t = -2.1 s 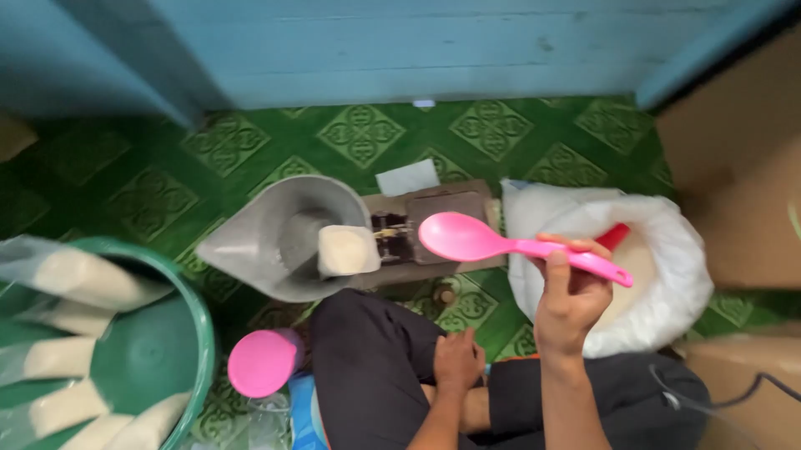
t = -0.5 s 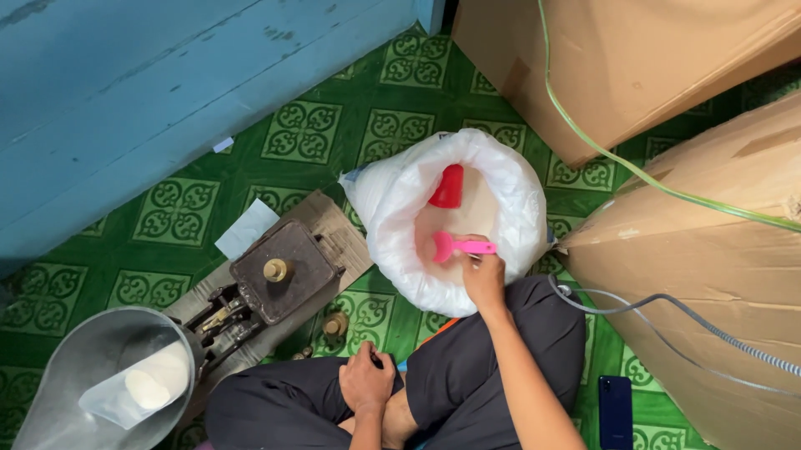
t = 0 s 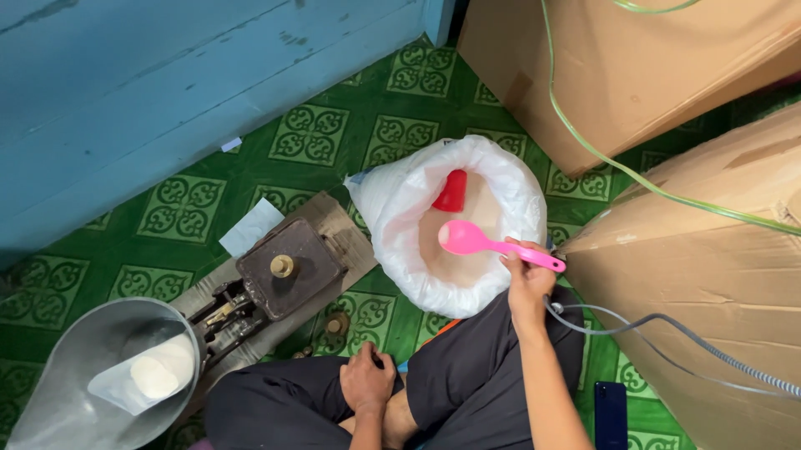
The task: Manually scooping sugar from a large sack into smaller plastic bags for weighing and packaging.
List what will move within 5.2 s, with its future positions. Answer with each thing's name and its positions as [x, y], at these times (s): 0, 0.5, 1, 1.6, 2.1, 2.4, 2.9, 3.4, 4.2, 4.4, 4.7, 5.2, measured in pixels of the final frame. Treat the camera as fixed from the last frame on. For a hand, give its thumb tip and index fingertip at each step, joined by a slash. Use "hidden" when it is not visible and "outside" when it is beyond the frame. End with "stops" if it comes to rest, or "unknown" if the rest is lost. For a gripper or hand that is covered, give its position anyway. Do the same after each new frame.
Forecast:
pink plastic spoon: [497, 246] [454, 257] [276, 332] [113, 401] [66, 416] [74, 415] [252, 315] [480, 245] [463, 244] [464, 244] [482, 245] [482, 264]
right hand: [511, 252]/[521, 244] [482, 266]/[492, 258] [308, 330]/[320, 311] [124, 403]/[130, 380] [74, 421]/[69, 409] [85, 417]/[80, 403] [280, 302]/[289, 287] [502, 249]/[513, 243] [459, 252]/[461, 240] [458, 250]/[461, 239] [486, 248]/[489, 239] [511, 275]/[522, 266]

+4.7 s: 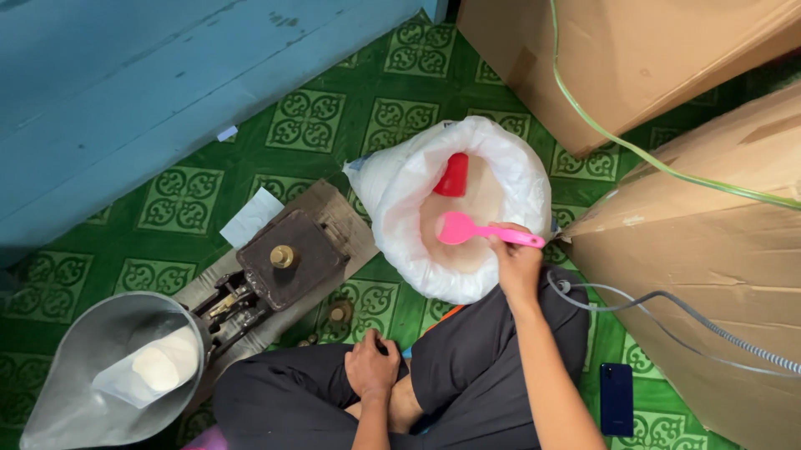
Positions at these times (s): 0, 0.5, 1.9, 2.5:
pink plastic spoon: [487, 231] [487, 252] [79, 434] [46, 447]
left hand: [382, 340]/[381, 345] [384, 349]/[379, 349] outside outside
right hand: [491, 235]/[494, 225] [517, 263]/[528, 253] [94, 440]/[80, 416] outside/[44, 442]

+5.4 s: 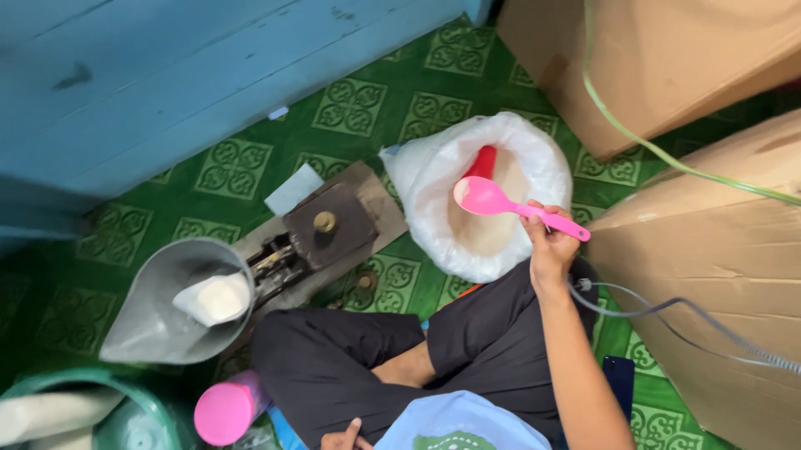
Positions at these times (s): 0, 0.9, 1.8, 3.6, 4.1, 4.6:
pink plastic spoon: [518, 209] [264, 291] [189, 346] [495, 218] [524, 220] [441, 225]
left hand: [360, 421]/[372, 448] [340, 432]/outside [338, 430]/outside unknown
right hand: [534, 214]/[545, 212] [280, 291]/[290, 276] [206, 356]/[189, 361] [488, 220]/[493, 210] [534, 227]/[544, 223] [465, 237]/[472, 227]

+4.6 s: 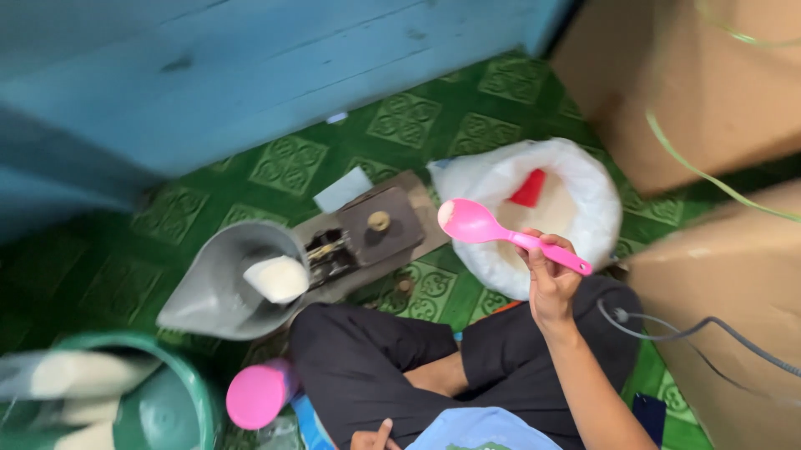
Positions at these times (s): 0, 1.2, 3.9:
pink plastic spoon: [511, 235] [284, 305] [553, 226]
right hand: [534, 248]/[542, 240] [297, 320]/[289, 320] [575, 235]/[588, 231]

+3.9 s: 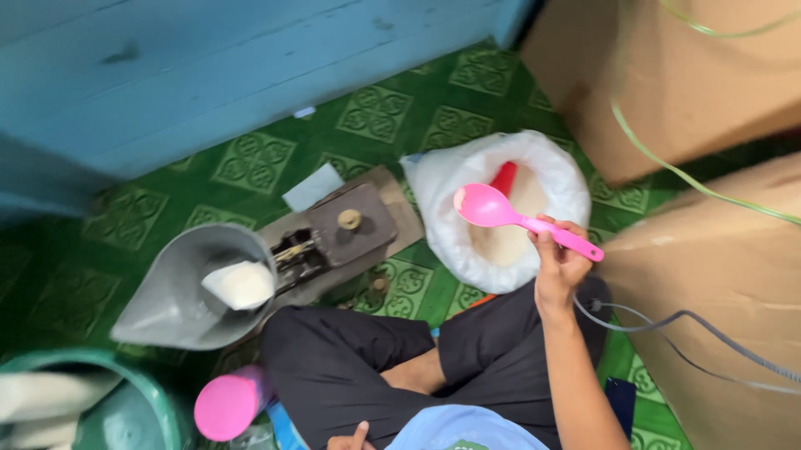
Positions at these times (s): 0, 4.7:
pink plastic spoon: [523, 221] [457, 222]
right hand: [545, 230]/[557, 226] [479, 223]/[491, 215]

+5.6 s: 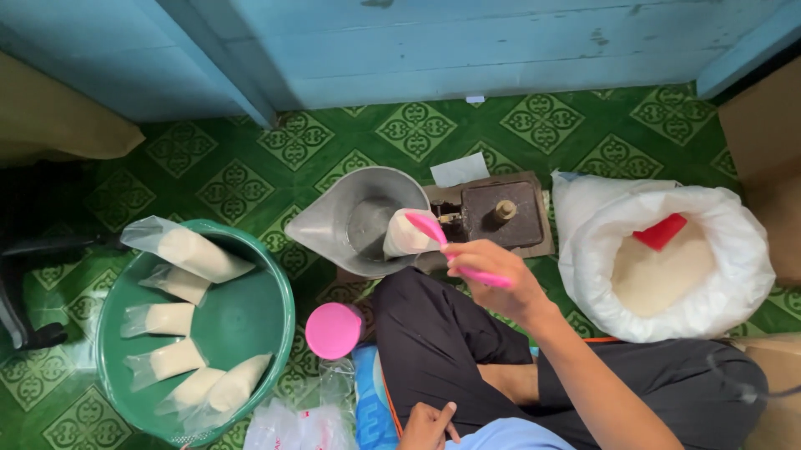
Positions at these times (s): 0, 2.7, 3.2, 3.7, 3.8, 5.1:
pink plastic spoon: [451, 252] [730, 299] [620, 257] [500, 235] [489, 238] [712, 288]
right hand: [458, 266]/[453, 270] [762, 317]/[766, 316] [659, 269]/[660, 262] [517, 245]/[529, 233] [502, 249]/[513, 237] [734, 310]/[740, 299]

